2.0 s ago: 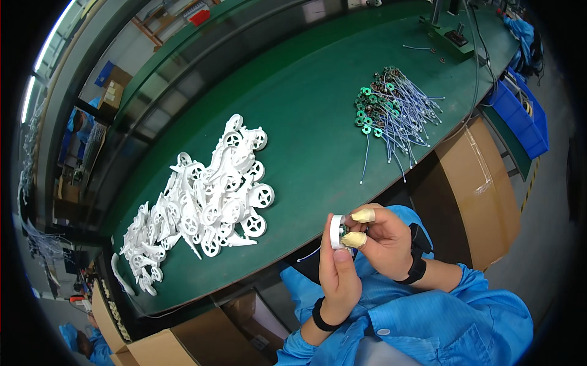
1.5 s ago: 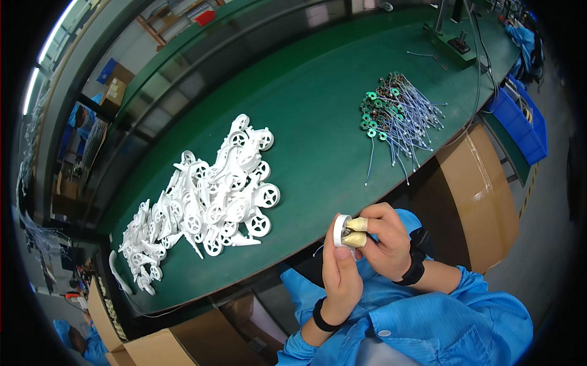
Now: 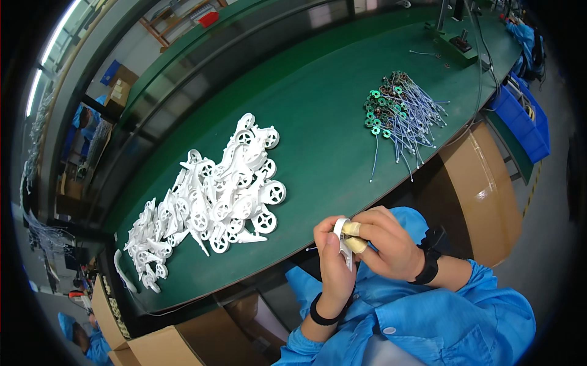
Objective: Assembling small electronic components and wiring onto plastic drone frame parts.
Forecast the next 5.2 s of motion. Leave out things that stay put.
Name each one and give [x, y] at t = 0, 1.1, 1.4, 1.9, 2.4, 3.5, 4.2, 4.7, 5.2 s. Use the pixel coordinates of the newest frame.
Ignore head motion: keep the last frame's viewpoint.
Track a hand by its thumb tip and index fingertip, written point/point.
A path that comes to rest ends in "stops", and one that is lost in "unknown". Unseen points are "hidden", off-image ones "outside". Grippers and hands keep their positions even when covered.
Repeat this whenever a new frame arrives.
white plastic drone arm: [342, 235] [351, 238] [349, 238] [337, 246] [338, 245] [308, 167] [280, 88] stops
left hand: [323, 233]/[341, 217] [359, 243]/[351, 221] [357, 243]/[351, 224] [310, 234]/[352, 221] [312, 233]/[356, 229] [263, 285]/[252, 249] outside unknown
right hand: [356, 245]/[351, 230] [363, 243]/[364, 241] [359, 243]/[361, 242] [359, 242]/[349, 234] [356, 245]/[346, 232] [292, 172]/[285, 162] [395, 135]/[389, 126] [373, 161]/[371, 152] [375, 164]/[374, 153]

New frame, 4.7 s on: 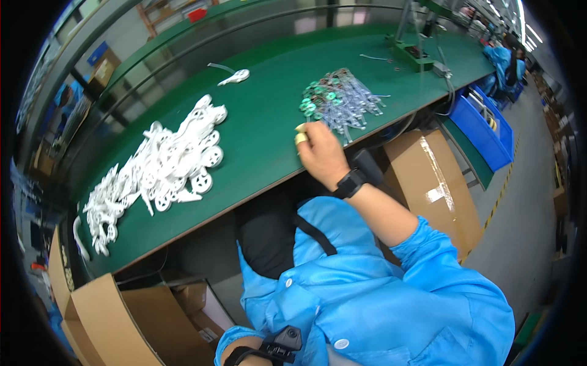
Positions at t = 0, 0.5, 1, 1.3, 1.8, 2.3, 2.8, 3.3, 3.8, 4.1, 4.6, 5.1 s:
white plastic drone arm: [238, 77] [238, 77] [255, 83] [266, 52] stops
white plastic drone arm: hidden hidden [187, 167] [187, 167] [187, 167] [187, 167] [190, 172] [176, 162] [235, 172] [253, 176] [251, 173] [245, 173]
green motor stator with wires: [308, 111] [308, 111] [308, 114] [308, 116] [308, 119] [281, 126] [259, 136] [259, 128] [258, 139] [270, 142] [285, 136] [282, 149]
right hand: [304, 139]/[303, 131] [305, 140]/[305, 132] [246, 92]/[249, 82] [250, 66]/[251, 53] [314, 127]/[327, 128] [298, 139]/[301, 140] [272, 142]/[273, 129] [268, 138]/[264, 128] [277, 151]/[262, 134] [282, 157]/[274, 139] [295, 160]/[294, 135] [290, 172]/[285, 152]

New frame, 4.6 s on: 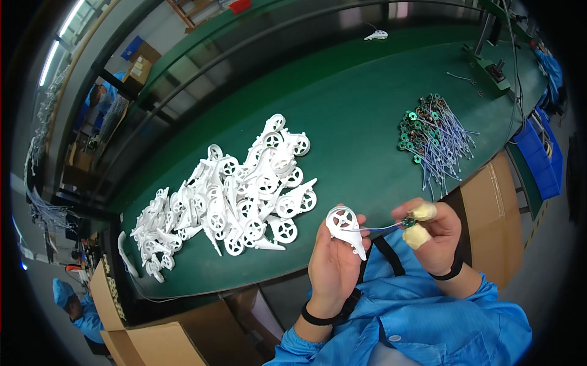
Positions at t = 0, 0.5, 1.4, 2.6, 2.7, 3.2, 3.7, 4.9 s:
white plastic drone arm: [345, 227] [338, 227] [352, 233] [360, 242] [359, 241] [350, 233] [345, 238] [409, 34]
green motor stator with wires: [409, 221] [400, 227] [359, 230] [362, 243] [361, 242] [354, 238] [347, 234] hidden
left hand: [321, 226]/[341, 209] [316, 229]/[331, 206] [349, 248]/[345, 215] [355, 257]/[350, 217] [357, 255]/[350, 219] [342, 244]/[344, 216] [327, 242]/[352, 217] [284, 216]/[268, 206]
right hand: [408, 236]/[413, 213] [396, 242]/[399, 226] [364, 240]/[369, 223] [373, 245]/[368, 238] [373, 243]/[367, 238] [368, 236]/[362, 232] [360, 243]/[354, 231] [405, 147]/[401, 136]

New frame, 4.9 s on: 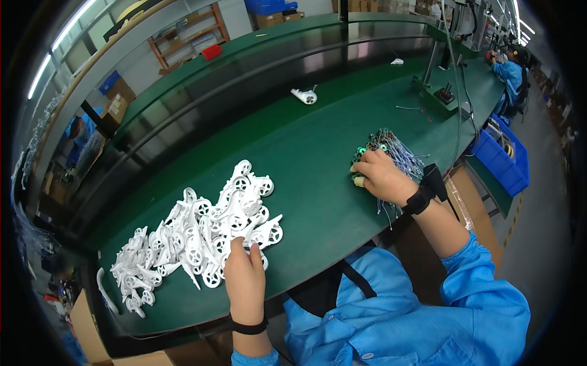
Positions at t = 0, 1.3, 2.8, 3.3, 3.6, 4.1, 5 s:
white plastic drone arm: [246, 247] [290, 249] [310, 253] [304, 252] [291, 254] [269, 150] [338, 92]
green motor stator with wires: [356, 175] [360, 226] [325, 259] [314, 255] hidden hidden hidden
left hand: [256, 248]/[241, 240] [281, 255]/[304, 236] [323, 269]/[312, 244] [289, 262]/[317, 241] [317, 265]/[314, 241] [281, 263]/[264, 242] [278, 252]/[271, 247]
right hand: [359, 179]/[355, 171] [365, 237]/[367, 217] [329, 260]/[330, 258] [330, 258]/[323, 245] [330, 257]/[326, 251] [311, 150]/[310, 132] [368, 185]/[363, 179]

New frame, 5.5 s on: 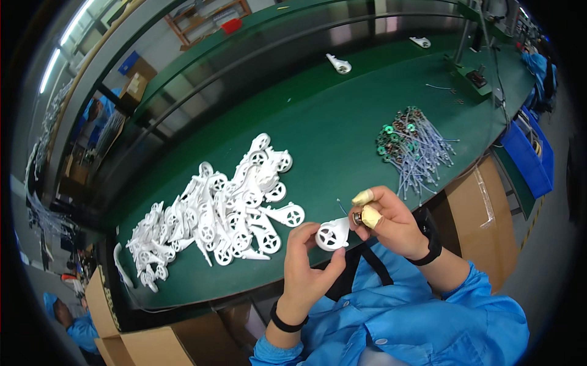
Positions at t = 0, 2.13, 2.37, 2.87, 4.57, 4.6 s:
white plastic drone arm: [334, 234] [320, 243] [315, 241] [318, 242] [310, 251] [310, 252]
green motor stator with wires: [359, 218] [335, 241] [325, 243] [328, 244] hidden hidden
left hand: [337, 250]/[316, 226] [313, 251]/[319, 224] [314, 250]/[318, 223] [318, 253]/[317, 225] [315, 263]/[312, 230] [319, 263]/[311, 231]
right hand: [368, 215]/[357, 201] [335, 250]/[336, 228] [333, 247]/[329, 233] [336, 247]/[332, 239] [330, 256]/[326, 242] [331, 256]/[327, 244]

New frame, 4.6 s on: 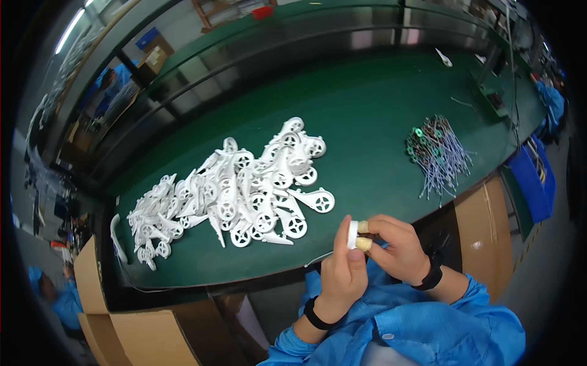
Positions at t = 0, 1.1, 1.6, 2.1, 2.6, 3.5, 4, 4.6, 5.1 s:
white plastic drone arm: [353, 235] [328, 252] [368, 233] [379, 101] [385, 70] stops
white plastic drone arm: [318, 200] [318, 200] [318, 200] [318, 200] [319, 202] [344, 224] [343, 224] [352, 224] [369, 227]
green motor stator with wires: hidden hidden hidden hidden hidden [421, 198] [403, 213] [387, 234] [376, 228]
left hand: [353, 250]/[343, 218] [361, 248]/[340, 225] [370, 237]/[369, 219] [321, 208]/[313, 191] [314, 208]/[311, 195] [349, 229]/[342, 214] [347, 237]/[344, 213] [336, 229]/[352, 211] [373, 245]/[361, 214]
right hand: [362, 244]/[360, 231] [361, 245]/[355, 238] [372, 235]/[373, 218] [419, 128]/[416, 119] [420, 139]/[418, 131] [420, 200]/[423, 184] [401, 224]/[410, 207] [385, 246]/[389, 232] [372, 237]/[378, 223]

